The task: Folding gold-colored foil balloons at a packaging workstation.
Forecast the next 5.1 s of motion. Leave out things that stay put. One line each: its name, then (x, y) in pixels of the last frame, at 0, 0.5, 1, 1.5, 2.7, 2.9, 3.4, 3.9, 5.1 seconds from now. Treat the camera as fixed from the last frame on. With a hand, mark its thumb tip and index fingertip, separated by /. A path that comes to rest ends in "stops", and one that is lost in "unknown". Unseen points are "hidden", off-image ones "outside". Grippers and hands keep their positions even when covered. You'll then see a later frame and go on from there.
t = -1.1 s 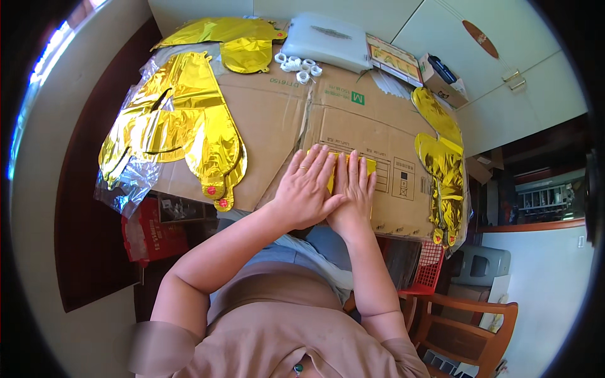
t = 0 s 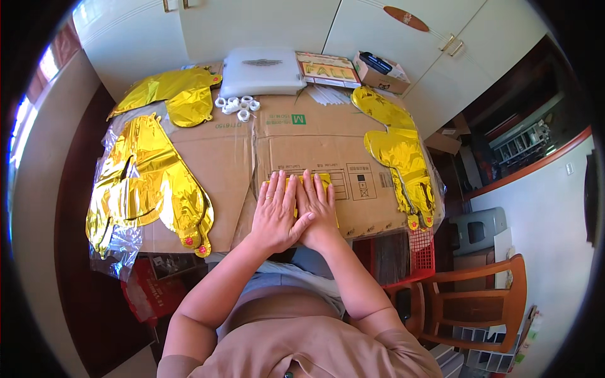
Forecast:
folded gold foil balloon: (301, 198) (301, 198) (301, 198) (301, 204) (307, 175) (296, 157) (271, 141) (269, 139) (265, 142)
right hand: (287, 213)/(297, 177) (328, 190)/(332, 171) (328, 173)/(334, 175) (320, 182)/(324, 172) (330, 155)/(328, 138) (318, 137)/(317, 122) (307, 139)/(306, 131) (276, 167)/(279, 159) (280, 173)/(269, 162)

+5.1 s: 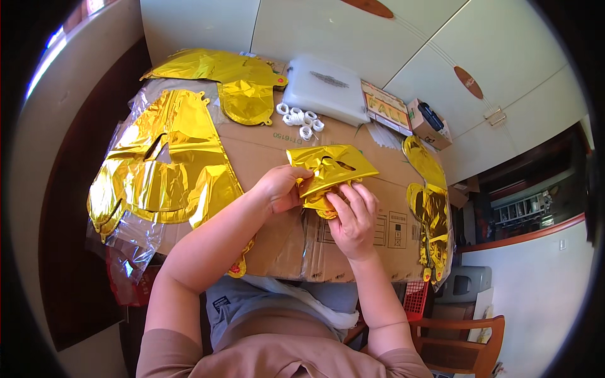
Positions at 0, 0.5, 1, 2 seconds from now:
right hand: (333, 207)/(331, 196) (327, 213)/(317, 202) (328, 204)/(333, 193) (315, 212)/(312, 203)

